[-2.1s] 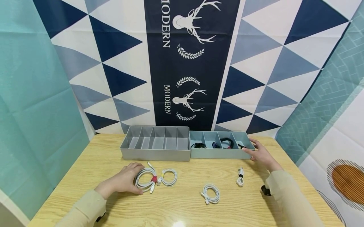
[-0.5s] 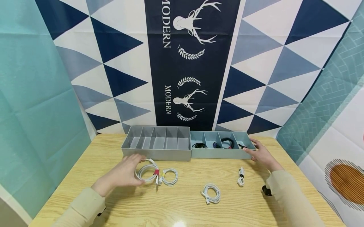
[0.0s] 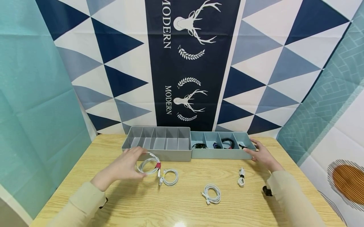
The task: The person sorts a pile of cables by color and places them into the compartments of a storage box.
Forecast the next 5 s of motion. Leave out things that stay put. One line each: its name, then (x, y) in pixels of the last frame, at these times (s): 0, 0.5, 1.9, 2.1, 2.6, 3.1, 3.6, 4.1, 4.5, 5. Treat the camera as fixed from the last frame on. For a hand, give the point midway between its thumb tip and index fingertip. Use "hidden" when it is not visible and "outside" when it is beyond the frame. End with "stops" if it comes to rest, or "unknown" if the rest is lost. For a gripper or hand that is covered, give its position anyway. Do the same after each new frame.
coiled white cable with red strap: (149, 165) (151, 162) (163, 144) (165, 142) (171, 135) (177, 134) (178, 135) (180, 136) (181, 138) (183, 139)
left hand: (152, 164) (155, 161) (167, 144) (170, 141) (176, 134) (181, 133) (183, 134) (185, 136) (186, 136) (188, 138)

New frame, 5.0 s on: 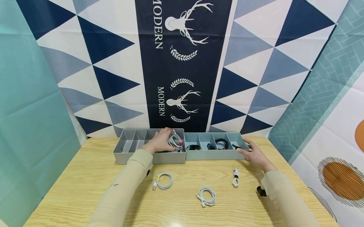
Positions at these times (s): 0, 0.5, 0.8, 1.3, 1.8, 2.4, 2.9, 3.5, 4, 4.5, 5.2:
left hand: (181, 140) (183, 141) (183, 141) (183, 141) (183, 140) (178, 143) (176, 150) (172, 163) (169, 173) (167, 179) (166, 182)

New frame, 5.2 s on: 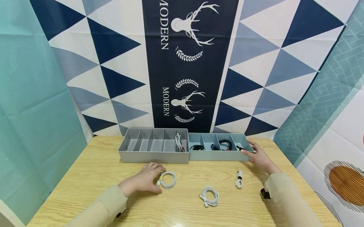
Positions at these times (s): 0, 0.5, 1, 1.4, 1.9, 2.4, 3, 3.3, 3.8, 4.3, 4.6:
coiled white cable with yellow tie: (168, 180) (167, 180) (167, 180) (167, 177) (167, 172) (166, 165) (166, 155) (165, 151) (165, 145) (163, 141) (163, 140)
left hand: (170, 181) (173, 181) (172, 182) (173, 179) (172, 174) (171, 167) (170, 156) (170, 151) (170, 146) (169, 142) (168, 141)

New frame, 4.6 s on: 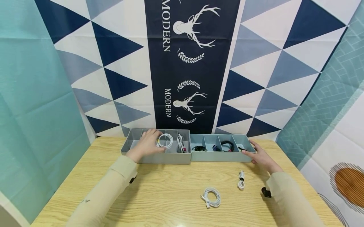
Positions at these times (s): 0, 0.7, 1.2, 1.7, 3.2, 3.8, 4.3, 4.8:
coiled white cable with yellow tie: (165, 141) (167, 141) (168, 142) (169, 142) (171, 144) stops
left hand: (170, 142) (172, 142) (173, 142) (174, 142) (177, 143) (177, 143) (177, 140) (178, 138)

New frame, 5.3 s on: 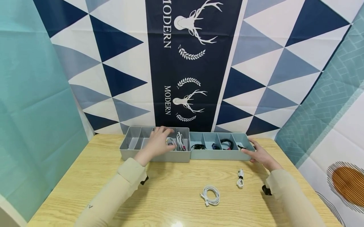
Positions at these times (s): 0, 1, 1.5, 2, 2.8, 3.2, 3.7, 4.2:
left hand: (181, 138) (198, 154) (208, 166) (213, 175) (216, 184) (215, 187) (215, 189) (214, 191)

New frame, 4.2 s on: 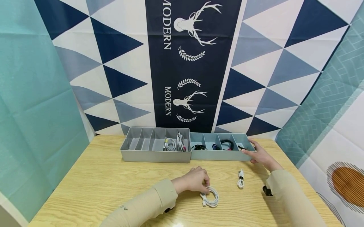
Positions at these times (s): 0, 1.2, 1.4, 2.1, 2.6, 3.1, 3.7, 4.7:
plain coiled white cable: (210, 197) (204, 192) (203, 188) (199, 182) (195, 176) (187, 168) (178, 156) (163, 139)
left hand: (214, 192) (209, 184) (208, 183) (206, 180) (200, 173) (192, 165) (181, 153) (166, 136)

